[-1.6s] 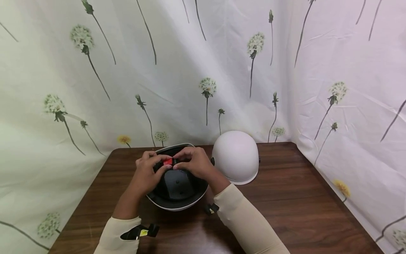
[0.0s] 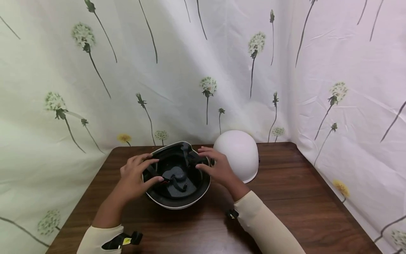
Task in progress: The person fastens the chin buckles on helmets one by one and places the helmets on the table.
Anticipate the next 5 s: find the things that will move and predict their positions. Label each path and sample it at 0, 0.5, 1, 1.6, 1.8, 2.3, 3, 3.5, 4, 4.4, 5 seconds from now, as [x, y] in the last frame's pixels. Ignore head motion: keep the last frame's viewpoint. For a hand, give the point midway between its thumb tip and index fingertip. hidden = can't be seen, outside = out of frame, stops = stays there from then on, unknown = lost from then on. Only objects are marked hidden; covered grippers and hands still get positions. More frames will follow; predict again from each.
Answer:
white helmet with black lining: [177, 176] [175, 176] [174, 175] [181, 173] [180, 173] [185, 172] [193, 165] stops
left hand: [152, 169] [146, 172] [145, 172] [153, 173] [155, 174] [162, 174] [168, 173] [161, 159] [169, 131] [180, 135] [175, 136]

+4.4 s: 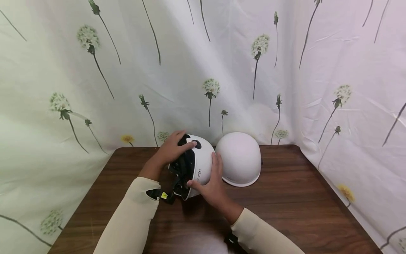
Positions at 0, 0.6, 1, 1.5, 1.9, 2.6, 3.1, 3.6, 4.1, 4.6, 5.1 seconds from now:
white helmet with black lining: [193, 165] [193, 165] [194, 164] [191, 159] [189, 156] [187, 157] [187, 159] [185, 160] stops
left hand: [182, 137] [178, 138] [176, 139] [170, 143] [167, 147] [162, 143] [161, 147] [157, 148] stops
right hand: [193, 164] [196, 165] [195, 166] [189, 165] [184, 165] [175, 167] [170, 171] [167, 171] stops

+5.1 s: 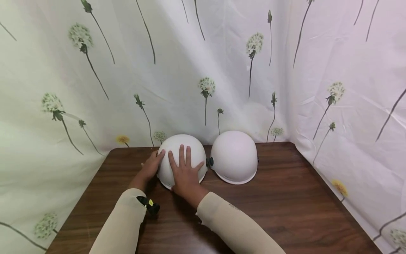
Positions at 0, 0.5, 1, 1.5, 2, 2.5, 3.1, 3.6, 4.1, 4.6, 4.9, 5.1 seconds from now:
left hand: [154, 149] [154, 141] [176, 141] [196, 145] [209, 150] [221, 157] [227, 165] [227, 167] [227, 168] [227, 169] [223, 164] [223, 162]

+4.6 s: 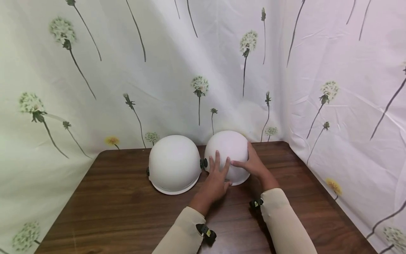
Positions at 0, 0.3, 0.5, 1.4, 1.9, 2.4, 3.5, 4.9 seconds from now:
white helmet with black lining: [228, 157] [228, 157] [230, 157] [229, 157] [229, 157] [233, 156] [244, 164] [235, 165]
left hand: [222, 170] [218, 165] [218, 163] [223, 162] [222, 162] [224, 162] [228, 172] [209, 156]
right hand: [229, 149] [231, 149] [232, 149] [231, 143] [231, 144] [233, 142] [232, 152] [218, 158]

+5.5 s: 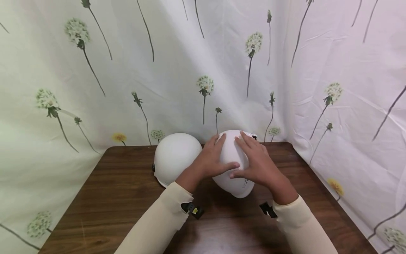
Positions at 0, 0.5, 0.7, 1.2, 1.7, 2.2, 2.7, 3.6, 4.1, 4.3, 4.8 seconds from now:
white helmet with black lining: [236, 162] [230, 162] [229, 162] [227, 162] [231, 163] [231, 163] [236, 166] stops
left hand: [223, 148] [217, 151] [219, 152] [217, 156] [215, 161] [217, 158] [214, 167] [213, 164] [216, 162] stops
right hand: [225, 157] [227, 157] [225, 159] [222, 162] [217, 165] [214, 167] [222, 163] [231, 157] [239, 150] [245, 148] [259, 145]

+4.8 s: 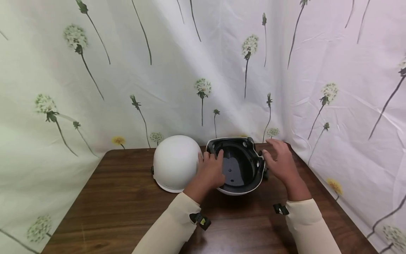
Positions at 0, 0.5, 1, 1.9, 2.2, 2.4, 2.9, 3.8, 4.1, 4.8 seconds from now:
left hand: [215, 161] [214, 161] [214, 159] [213, 153] [211, 151] [211, 150] [207, 149] [209, 143] stops
right hand: [257, 146] [255, 147] [255, 147] [256, 147] [256, 147] [256, 147] [254, 149] [253, 148] [258, 145] [270, 149]

